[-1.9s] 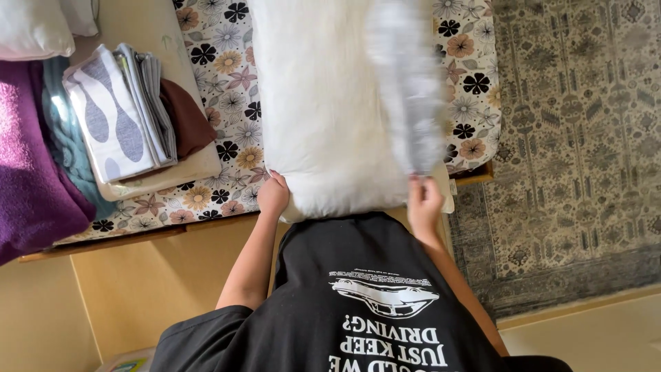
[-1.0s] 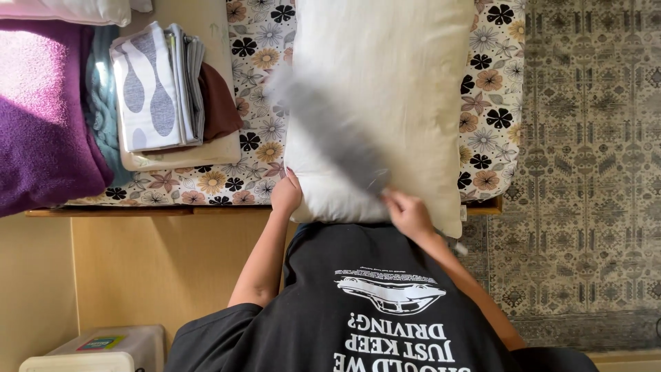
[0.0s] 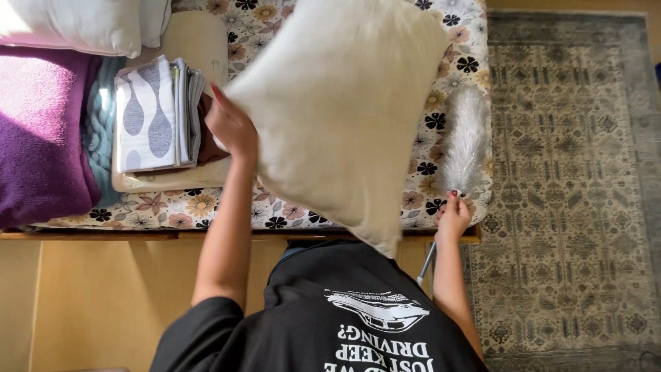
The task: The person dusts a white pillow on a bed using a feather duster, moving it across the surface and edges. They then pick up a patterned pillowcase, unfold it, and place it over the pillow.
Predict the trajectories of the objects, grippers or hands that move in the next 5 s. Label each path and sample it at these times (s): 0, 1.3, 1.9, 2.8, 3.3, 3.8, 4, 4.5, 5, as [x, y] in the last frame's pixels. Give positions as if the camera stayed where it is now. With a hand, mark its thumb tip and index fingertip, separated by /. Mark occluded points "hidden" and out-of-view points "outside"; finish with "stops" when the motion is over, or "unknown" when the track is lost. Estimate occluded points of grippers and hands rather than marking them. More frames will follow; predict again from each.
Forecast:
gray feather duster: [465, 145] [422, 135] [437, 168] [567, 135] [539, 40] [533, 118] [482, 109] [455, 114] [455, 114]
white pillow: [339, 116] [365, 109] [359, 106] [371, 95] [376, 96] [370, 102] [368, 100] [348, 99] [348, 99]
left hand: [217, 92]/[237, 111] [274, 142]/[243, 132] [274, 162]/[281, 170] [279, 175]/[283, 181] [284, 176]/[286, 183] [280, 182]/[282, 189] [276, 184]/[274, 198] [261, 186]/[258, 187] [180, 177]/[161, 161]
right hand: [453, 194]/[446, 194] [414, 208]/[407, 208] [428, 230]/[418, 235] [526, 147]/[514, 146] [509, 102]/[506, 100] [500, 144]/[496, 141] [445, 160]/[452, 149] [418, 134]/[424, 122] [184, 186]/[173, 166]

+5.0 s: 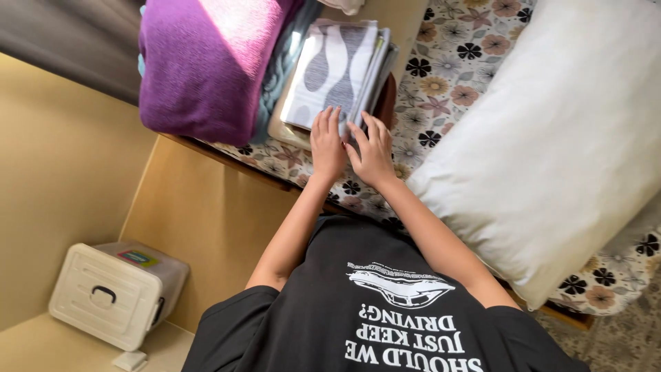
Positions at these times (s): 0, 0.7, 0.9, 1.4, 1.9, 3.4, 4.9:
gray, green and white patterned pillowcase: [330, 77] [360, 29] [422, 101] [514, 228] [530, 181] [582, 188] [590, 205]
left hand: [345, 134]/[339, 112] [319, 74]/[330, 60] [356, 127]/[362, 120] [493, 130]/[501, 140] [526, 228]/[543, 195] [555, 209]/[545, 201] [546, 263]/[579, 193]
right hand: [348, 146]/[349, 123] [326, 123]/[378, 91] [382, 132]/[441, 113] [516, 259]/[540, 237] [545, 242]/[564, 235] [620, 280]/[605, 277] outside

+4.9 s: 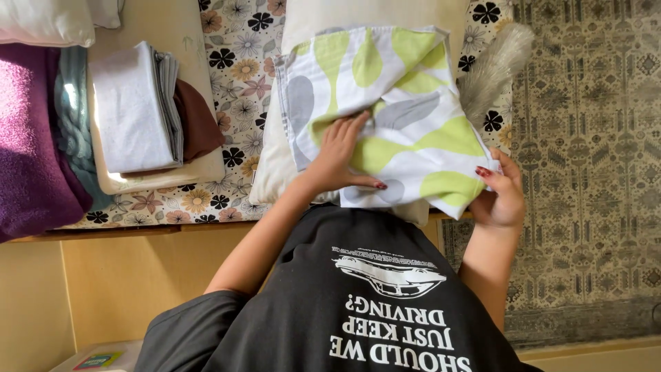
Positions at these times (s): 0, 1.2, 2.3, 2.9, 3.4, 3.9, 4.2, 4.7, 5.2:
gray, green and white patterned pillowcase: [384, 119] [347, 104] [388, 147] [352, 139] [328, 123] outside [303, 19] outside [333, 24]
left hand: [379, 188]/[366, 115] [285, 130]/[278, 83] [371, 135]/[371, 106] [297, 119]/[324, 83] [205, 68]/[210, 72] outside [229, 147]/[236, 144] [188, 20]/outside [249, 105]/[249, 104]
right hand: [487, 176]/[483, 154] [357, 157]/[351, 148] [516, 110]/[509, 123] [442, 146]/[440, 134] [412, 74]/[408, 50] outside [442, 78]/[403, 82] outside [418, 94]/[383, 78]

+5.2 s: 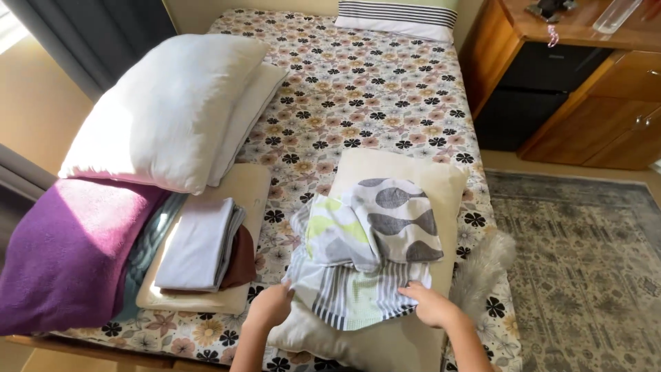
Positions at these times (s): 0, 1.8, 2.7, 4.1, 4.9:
gray, green and white patterned pillowcase: [364, 248] [391, 231] [386, 218] [389, 248] [460, 186]
left hand: [291, 294]/[289, 293] [445, 233]/[443, 204] outside [342, 325]/[338, 299] [327, 166]/[320, 132]
right hand: [428, 308]/[398, 290] [405, 321]/[382, 304] [398, 268]/[371, 241] [463, 335]/[455, 303] [490, 278]/[481, 253]

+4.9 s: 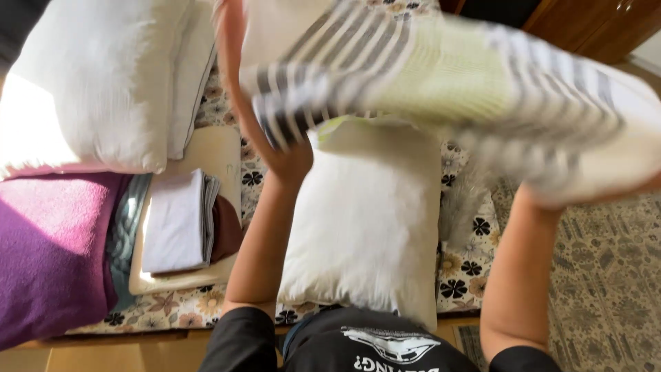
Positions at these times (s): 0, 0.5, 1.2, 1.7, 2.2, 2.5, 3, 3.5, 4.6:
gray, green and white patterned pillowcase: [439, 83] [377, 195] [399, 223] [427, 247] [487, 249] [480, 247] [418, 202] [331, 218] [390, 134]
left hand: [284, 86]/[264, 44] [298, 247]/[319, 229] [353, 328]/[393, 307] [301, 290]/[277, 283] [457, 350]/[468, 348] [438, 320]/[450, 314] [391, 287]/[402, 277] [385, 264]/[393, 250] [277, 164]/[258, 160]
right hand: [479, 177]/[469, 154] [456, 270]/[432, 236] [356, 264]/[352, 249] [359, 265]/[355, 252] [424, 294]/[416, 282] [429, 291]/[419, 281] [451, 278]/[437, 271] [432, 177]/[410, 183] [486, 154]/[493, 155]

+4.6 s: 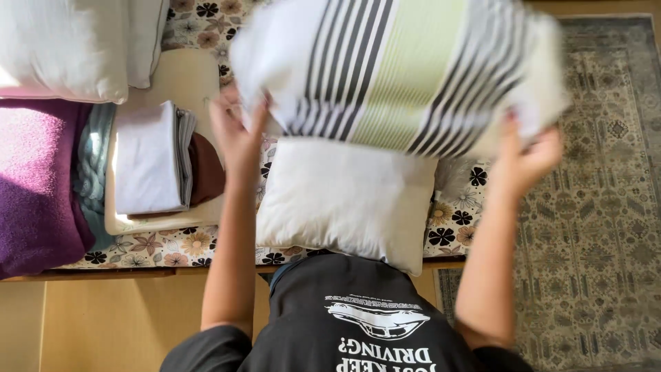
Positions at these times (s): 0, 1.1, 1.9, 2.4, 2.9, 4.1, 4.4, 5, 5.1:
gray, green and white patterned pillowcase: [403, 72] [387, 120] [391, 132] [383, 131] [380, 126] [371, 134] [367, 138] [372, 132] [373, 131]
left hand: [262, 102]/[240, 93] [332, 229]/[319, 222] [317, 193]/[334, 201] [341, 207]/[345, 207] [343, 210]/[329, 195] [203, 195]/[206, 200] [351, 207]/[353, 194] [397, 185]/[393, 194] [389, 173]/[390, 182]
right hand: [513, 106]/[520, 107] [356, 166]/[351, 176] [372, 189]/[361, 190] [354, 210]/[356, 206] [372, 203]/[366, 200] [432, 178]/[447, 165] [425, 206]/[429, 203] [431, 176]/[423, 181] [422, 176]/[412, 178]

